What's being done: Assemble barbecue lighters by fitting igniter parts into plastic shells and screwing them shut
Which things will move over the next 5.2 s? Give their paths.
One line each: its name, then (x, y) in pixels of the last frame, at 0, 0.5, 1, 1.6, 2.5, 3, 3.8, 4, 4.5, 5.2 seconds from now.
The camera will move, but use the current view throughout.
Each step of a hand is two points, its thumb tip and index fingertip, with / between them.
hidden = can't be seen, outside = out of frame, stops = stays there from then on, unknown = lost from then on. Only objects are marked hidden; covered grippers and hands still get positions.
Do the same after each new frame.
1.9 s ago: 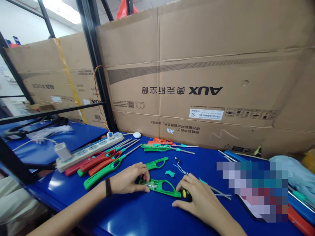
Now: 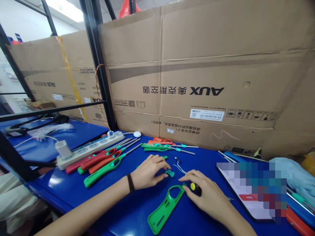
green lighter shell half: (166, 208) (166, 208) (166, 208) (176, 191) (170, 178) stops
black and yellow screwdriver: (195, 188) (201, 183) (204, 183) (206, 180) (201, 192) (200, 191) stops
metal lighter tube with wired igniter: (186, 173) (193, 175) (196, 175) (193, 170) (187, 188) stops
teal plastic trigger: (170, 173) (165, 167) (162, 163) (164, 162) stops
left hand: (168, 177)/(171, 172) (169, 170)/(169, 165) (165, 167)/(165, 163) (166, 199)/(170, 186) (166, 188)/(164, 176) (160, 185)/(161, 175) (164, 189)/(169, 175) (165, 187)/(170, 178) (168, 185)/(171, 180) (167, 187)/(174, 176)
right hand: (188, 187)/(180, 183) (196, 178)/(192, 171) (199, 177)/(199, 181) (194, 172)/(194, 170) (189, 189)/(189, 190) (190, 185)/(188, 187) (189, 187)/(187, 188) (191, 187)/(188, 187) (189, 188)/(187, 189) (190, 190)/(187, 188)

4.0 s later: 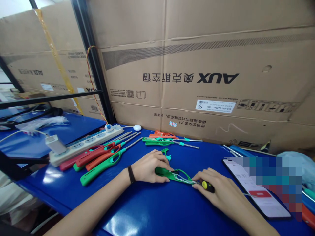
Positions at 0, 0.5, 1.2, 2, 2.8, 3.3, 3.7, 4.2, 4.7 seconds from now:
green lighter shell half: (172, 175) (175, 175) (174, 176) (174, 180) (176, 182) stops
black and yellow screwdriver: (207, 186) (206, 187) (206, 186) (204, 190) (203, 192) (203, 191) (201, 194) (203, 191) (206, 189)
metal lighter tube with wired igniter: (194, 183) (194, 184) (194, 184) (190, 189) (189, 190) (189, 189) (189, 190) (189, 188) (191, 190)
left hand: (170, 184)/(175, 174) (173, 182)/(175, 176) (172, 183)/(178, 172) (173, 189)/(178, 179) (175, 189)/(180, 187) (175, 190)/(180, 185) (176, 190)/(180, 187) (175, 191)/(177, 191) (177, 191)/(177, 192)
right hand: (197, 183)/(194, 183) (196, 185)/(193, 185) (197, 186)/(193, 184) (196, 188)/(193, 191) (197, 190)/(191, 193) (199, 190)/(193, 192) (198, 190)/(192, 197) (196, 189)/(192, 192) (199, 188)/(193, 192)

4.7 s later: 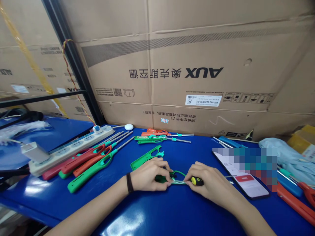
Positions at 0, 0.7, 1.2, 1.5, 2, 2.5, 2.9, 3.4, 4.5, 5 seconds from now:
metal lighter tube with wired igniter: (184, 183) (181, 184) (184, 184) (185, 183) (183, 177) stops
left hand: (170, 186)/(171, 187) (170, 187)/(175, 183) (170, 186)/(175, 186) (171, 186)/(177, 184) (172, 184)/(177, 180) (171, 179)/(178, 174) (171, 179)/(180, 174) (171, 179)/(178, 176) (171, 178)/(179, 178) (171, 178)/(180, 179)
right hand: (191, 180)/(186, 185) (188, 185)/(185, 187) (189, 183)/(184, 186) (189, 183)/(188, 185) (190, 179)/(187, 182) (189, 175)/(186, 177) stops

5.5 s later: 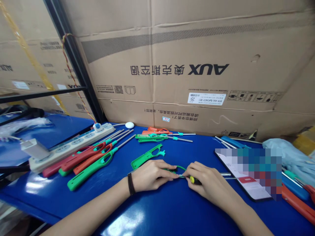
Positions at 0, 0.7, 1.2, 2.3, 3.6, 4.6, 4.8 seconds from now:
green lighter shell half: (174, 172) (175, 173) (175, 173) (174, 174) (165, 170) (168, 176) (167, 176)
black and yellow screwdriver: (195, 180) (198, 181) (206, 176) (200, 187) (185, 179) (188, 181) (188, 181)
metal lighter tube with wired igniter: (184, 176) (185, 177) (193, 176) (190, 177) (229, 189) (231, 185) (231, 186)
clear lighter gas tank: hidden hidden hidden hidden (136, 172) (163, 149) (164, 154)
left hand: (172, 179)/(181, 178) (171, 179)/(180, 178) (169, 178)/(178, 180) (168, 177)/(177, 179) (147, 169)/(141, 163) (162, 150)/(166, 150) (165, 154)/(166, 155)
right hand: (191, 177)/(187, 181) (194, 179)/(188, 182) (197, 177)/(195, 177) (206, 183)/(190, 179) (178, 179)/(177, 180) (179, 184)/(176, 182) (180, 178)/(177, 181)

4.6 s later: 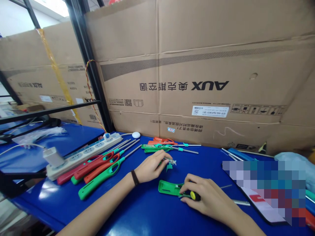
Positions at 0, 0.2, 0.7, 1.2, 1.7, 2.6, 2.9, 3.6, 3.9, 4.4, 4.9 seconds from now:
black and yellow screwdriver: (195, 196) (195, 195) (197, 188) (197, 190) (197, 190) (198, 191) (199, 192) (196, 190) (193, 192) (195, 192) (194, 194)
clear lighter gas tank: (169, 161) (169, 166) (172, 174) (173, 175) (174, 177) (174, 176) (175, 177) (174, 178) (172, 185) (173, 188) (174, 188)
left hand: (168, 162)/(172, 162) (171, 166)/(172, 166) (175, 174)/(175, 175) (176, 175)/(176, 176) (177, 176)/(177, 177) (177, 177)/(178, 177) (178, 178)/(178, 178) (174, 182)/(177, 179) (171, 190)/(175, 186) (173, 193)/(174, 188) (176, 192)/(175, 189)
right hand: (186, 198)/(183, 196) (187, 192)/(184, 195) (189, 183)/(187, 187) (189, 183)/(186, 186) (189, 183)/(186, 186) (188, 183)/(185, 186) (188, 184)/(184, 186) (186, 184)/(184, 186) (184, 188)/(182, 190) (185, 187)/(184, 191) (183, 192)/(176, 187)

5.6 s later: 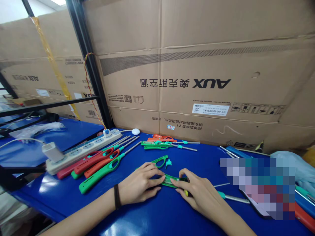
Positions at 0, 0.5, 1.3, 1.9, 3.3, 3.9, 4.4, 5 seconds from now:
green lighter shell half: (175, 182) (174, 183) (183, 188) (183, 188) (183, 188) (185, 188) (187, 189) (188, 187)
black and yellow screwdriver: (188, 193) (187, 195) (203, 181) (198, 179) (202, 183) (206, 180) stops
metal lighter tube with wired igniter: (235, 199) (234, 198) (245, 202) (245, 202) (245, 202) hidden hidden hidden
teal plastic trigger: (169, 163) (169, 163) (175, 163) (186, 175) (181, 178) (189, 181) stops
clear lighter gas tank: (171, 181) (168, 182) (176, 187) (176, 187) (176, 187) (179, 187) hidden hidden
left hand: (160, 189)/(170, 182) (154, 185)/(165, 181) (174, 166)/(173, 162) (182, 176)/(187, 171) (177, 166)/(181, 178) (183, 195)/(181, 180) (185, 194)/(187, 192) (182, 191)/(184, 193)
right hand: (181, 188)/(172, 184) (181, 191)/(172, 187) (193, 172)/(186, 167) (188, 174)/(186, 174) (190, 177)/(184, 176) (197, 176)/(192, 180) (196, 181)/(192, 183) (199, 181)/(195, 182)

